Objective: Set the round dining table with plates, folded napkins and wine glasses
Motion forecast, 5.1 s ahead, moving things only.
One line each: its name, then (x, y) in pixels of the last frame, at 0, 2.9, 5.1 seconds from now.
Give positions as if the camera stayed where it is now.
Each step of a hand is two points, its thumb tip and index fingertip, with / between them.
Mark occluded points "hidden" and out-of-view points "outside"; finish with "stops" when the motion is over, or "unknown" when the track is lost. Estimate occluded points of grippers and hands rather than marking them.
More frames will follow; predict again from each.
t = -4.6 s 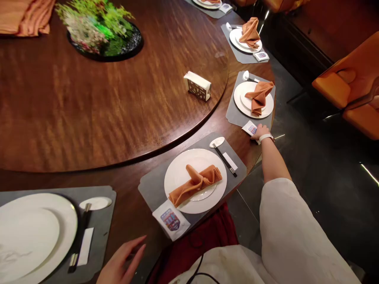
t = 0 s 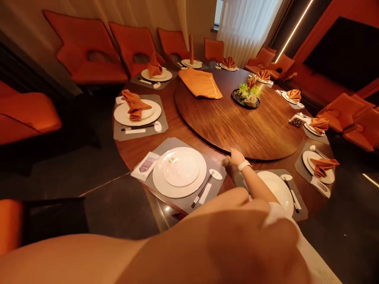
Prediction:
orange cloth napkin: hidden (267, 98) outside
round wooden turntable: (240, 114) (245, 107) (245, 107)
right hand: (228, 156)/(229, 150) outside unknown

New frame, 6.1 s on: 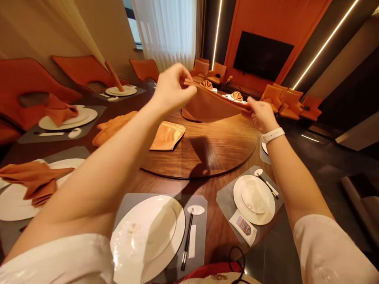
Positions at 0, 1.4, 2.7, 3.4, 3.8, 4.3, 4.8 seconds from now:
orange cloth napkin: (214, 105) (203, 151) (205, 157) (204, 156) (204, 160) stops
left hand: (192, 85)/(190, 83) (191, 172)/(192, 171) (194, 173)/(194, 170) (194, 166)/(189, 153) (189, 168)/(192, 166) (191, 163)/(185, 161) (193, 165)/(195, 166)
right hand: (242, 100)/(246, 105) (221, 169)/(222, 170) (224, 171)/(222, 171) (220, 162)/(218, 155) (220, 166)/(219, 168) (218, 161)/(220, 158) (214, 165)/(212, 165)

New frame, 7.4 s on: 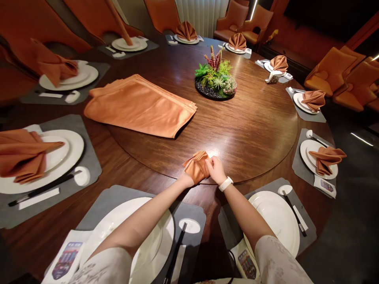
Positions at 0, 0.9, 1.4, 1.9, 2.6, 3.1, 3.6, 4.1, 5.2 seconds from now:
orange cloth napkin: (197, 166) (197, 170) (214, 171) (215, 168) (211, 166) (209, 166) (219, 232) (277, 243) (275, 226)
right hand: (207, 160)/(211, 165) (201, 166)/(200, 162) (218, 183)/(217, 173) (222, 173)/(218, 170) (212, 181)/(210, 176) (212, 176)/(210, 174) (229, 244)/(219, 224) (286, 249)/(284, 247) (289, 208)/(283, 211)

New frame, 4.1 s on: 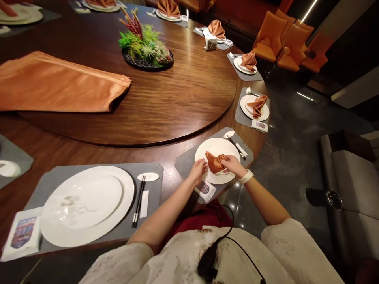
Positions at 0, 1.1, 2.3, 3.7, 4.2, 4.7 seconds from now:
left hand: (206, 156)/(206, 160) (211, 164)/(206, 162) (145, 117)/(141, 115) unknown
right hand: (219, 162)/(219, 162) (230, 144)/(229, 148) (242, 148)/(241, 151) (119, 118)/(140, 103) (113, 86)/(129, 95) unknown

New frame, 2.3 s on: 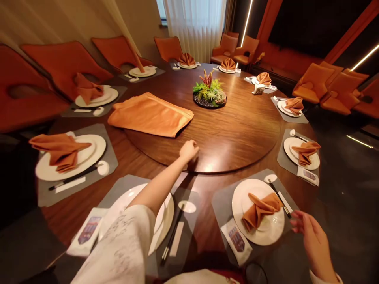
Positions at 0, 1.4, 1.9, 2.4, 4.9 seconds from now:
orange cloth napkin: (151, 114) hidden hidden hidden (200, 48)
right hand: (302, 214)/(294, 212) (221, 184)/(233, 166) (238, 168)/(243, 173) unknown

